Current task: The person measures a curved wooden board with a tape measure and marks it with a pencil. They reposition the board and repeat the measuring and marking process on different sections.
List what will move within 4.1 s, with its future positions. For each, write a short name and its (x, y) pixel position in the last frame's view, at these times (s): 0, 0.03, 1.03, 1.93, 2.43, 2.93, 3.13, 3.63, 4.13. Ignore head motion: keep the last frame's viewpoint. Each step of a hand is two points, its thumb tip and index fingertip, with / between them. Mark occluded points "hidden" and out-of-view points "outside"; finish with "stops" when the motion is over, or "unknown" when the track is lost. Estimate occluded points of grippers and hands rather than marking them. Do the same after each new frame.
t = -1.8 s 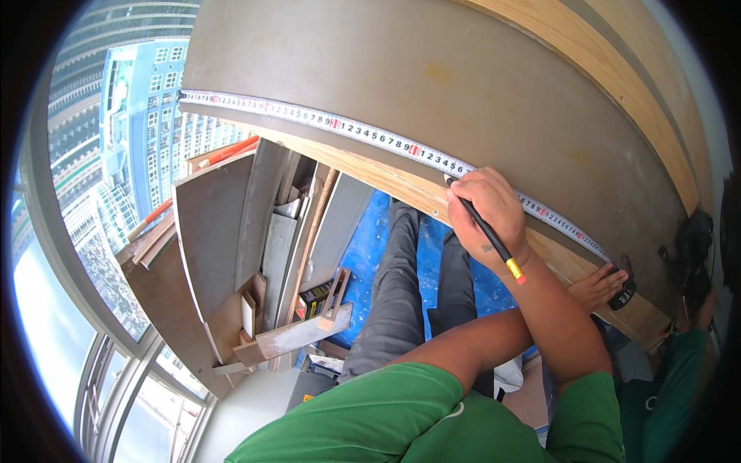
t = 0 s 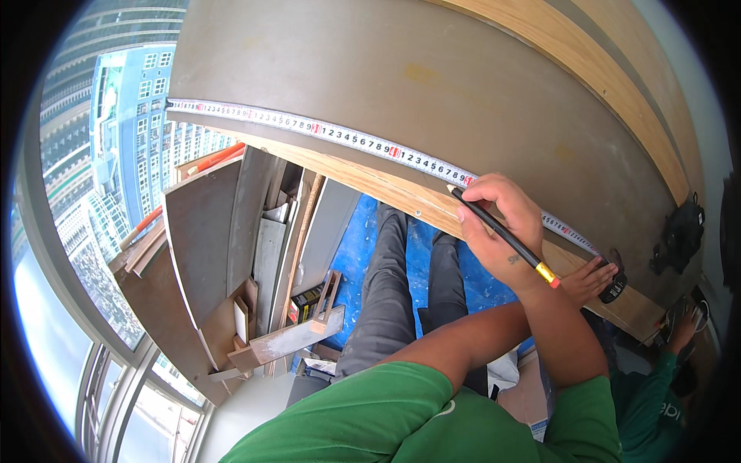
black pencil with orange eraser: (504, 234) (504, 234) (487, 234) (480, 227) stops
right hand: (462, 209)/(472, 196) (461, 208)/(470, 197) (449, 206)/(459, 200) (445, 198)/(454, 196) stops

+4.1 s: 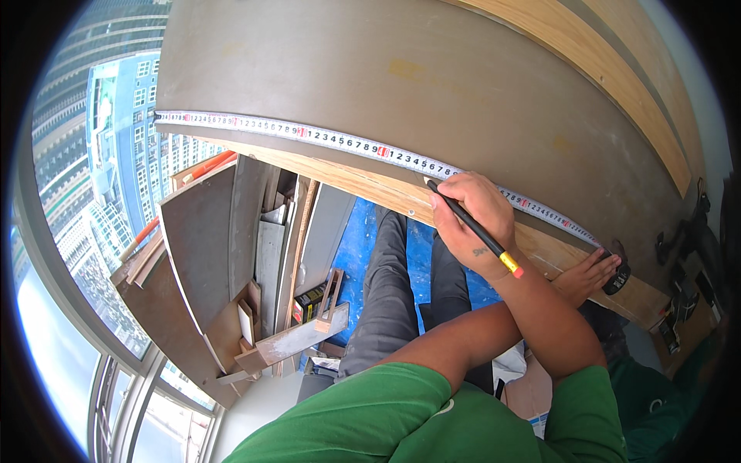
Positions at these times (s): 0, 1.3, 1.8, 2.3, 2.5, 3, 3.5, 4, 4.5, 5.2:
black pencil with orange eraser: (474, 225) (473, 224) (474, 225) (474, 224) (474, 224) (473, 223) (472, 224) (472, 224) (488, 238) (620, 273)
right hand: (438, 198)/(446, 193) (437, 196)/(446, 193) (437, 196)/(446, 193) (435, 197)/(445, 192) (434, 198)/(444, 191) (436, 197)/(445, 192) (436, 197)/(445, 192) (436, 196)/(444, 193) (447, 207)/(456, 198) (619, 255)/(620, 246)

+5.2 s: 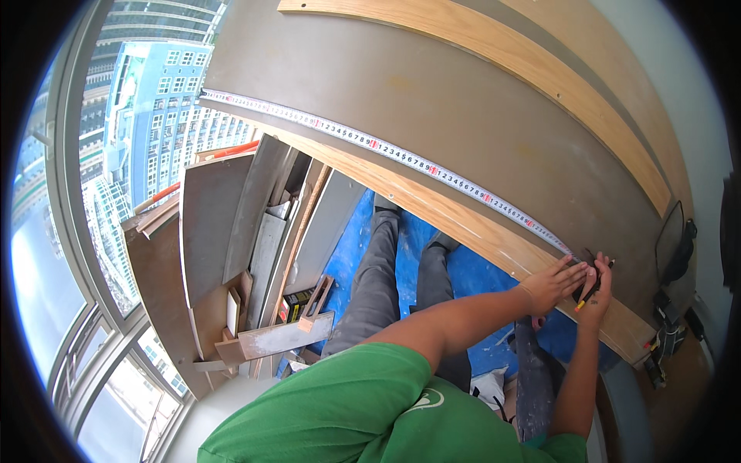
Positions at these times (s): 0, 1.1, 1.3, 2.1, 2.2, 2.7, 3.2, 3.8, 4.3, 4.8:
black pencil with orange eraser: (594, 287) (592, 285) (591, 282) (588, 275) (588, 276) (584, 285) (634, 255) (558, 108) (542, 103) (568, 199)
tape measure with black case: (587, 278) (584, 277) (586, 277) (587, 284) (587, 281) (583, 283) (631, 248) (543, 96) (535, 94) (557, 194)
left hand: (561, 303)/(583, 277) (557, 310)/(585, 275) (557, 310)/(584, 276) (212, 85)/(199, 79) (206, 84)/(195, 79) (212, 83)/(213, 84) (182, 130)/(187, 129) (366, 224)/(368, 218) (409, 191)/(405, 185) (261, 98)/(266, 93)
right hand: (592, 269)/(595, 262) (590, 277)/(593, 265) (589, 275)/(590, 265) (586, 265)/(587, 262) (587, 265)/(588, 263) (576, 277)/(590, 263) (625, 254)/(631, 222) (556, 120)/(538, 89) (538, 115)/(519, 88) (547, 205)/(545, 175)

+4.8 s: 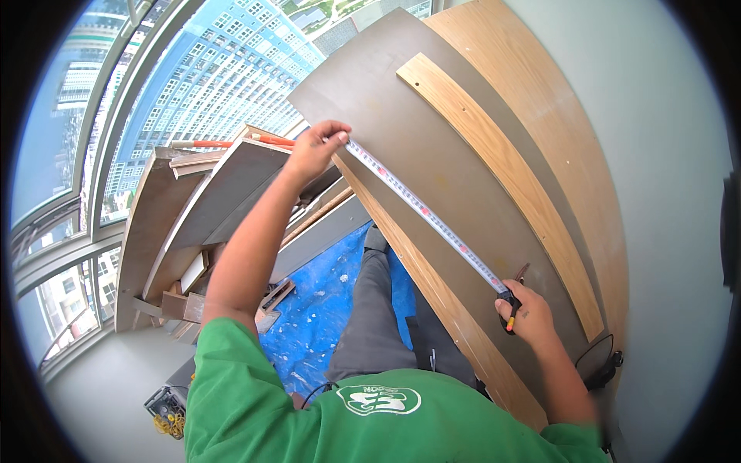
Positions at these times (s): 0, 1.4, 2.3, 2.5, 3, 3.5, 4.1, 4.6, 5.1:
black pencil with orange eraser: (515, 306) (515, 313) (511, 312) (508, 313) (503, 312) (506, 317) (502, 317) (508, 314) (512, 316)
left hand: (345, 135)/(349, 132) (319, 63)/(319, 61) (467, 313)/(495, 294) (450, 287)/(473, 262) (317, 60)/(307, 53) (314, 60)/(310, 63) (369, 123)/(374, 105) (477, 307)/(502, 284) (474, 321)/(498, 296)
right hand: (500, 304)/(507, 285) (505, 301)/(526, 293) (502, 300)/(520, 293) (501, 301)/(515, 294) (501, 302)/(509, 290) (502, 307)/(510, 296) (498, 306)/(509, 295) (502, 301)/(515, 292) (512, 299)/(527, 292)

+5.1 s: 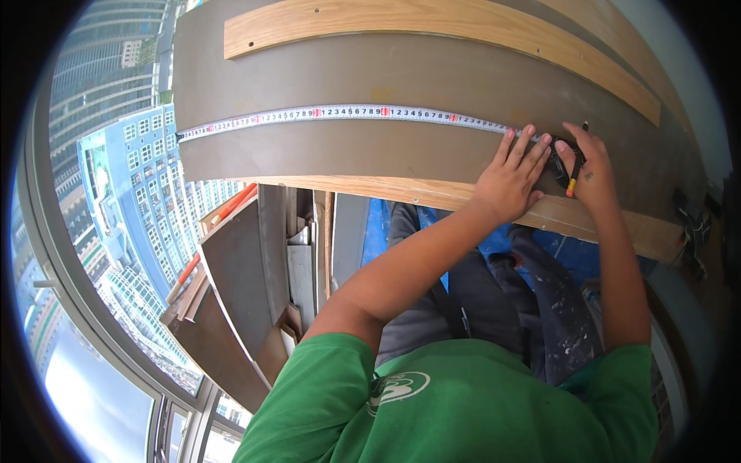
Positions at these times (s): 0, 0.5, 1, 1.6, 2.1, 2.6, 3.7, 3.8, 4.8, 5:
black pencil with orange eraser: (578, 161) (490, 155) (471, 154) (474, 157) (586, 181) (579, 192) (464, 174) (465, 172) (458, 164) (458, 164)
tape measure with black case: (563, 160) (561, 166) (562, 167) (565, 170) (565, 167) (562, 174) stops
left hand: (543, 195)/(546, 149) (542, 197)/(543, 149) (535, 198)/(542, 151) (535, 199)/(543, 155) (536, 194)/(544, 158) (533, 197)/(542, 162) (541, 190)/(556, 169) stops
right hand: (563, 142)/(570, 122) (448, 144)/(446, 127) (430, 142)/(433, 132) (434, 143)/(437, 133) (558, 160)/(569, 145) (551, 186)/(566, 157) (431, 155)/(435, 144) (429, 153)/(434, 144) (423, 142)/(430, 137) (423, 142)/(430, 137)

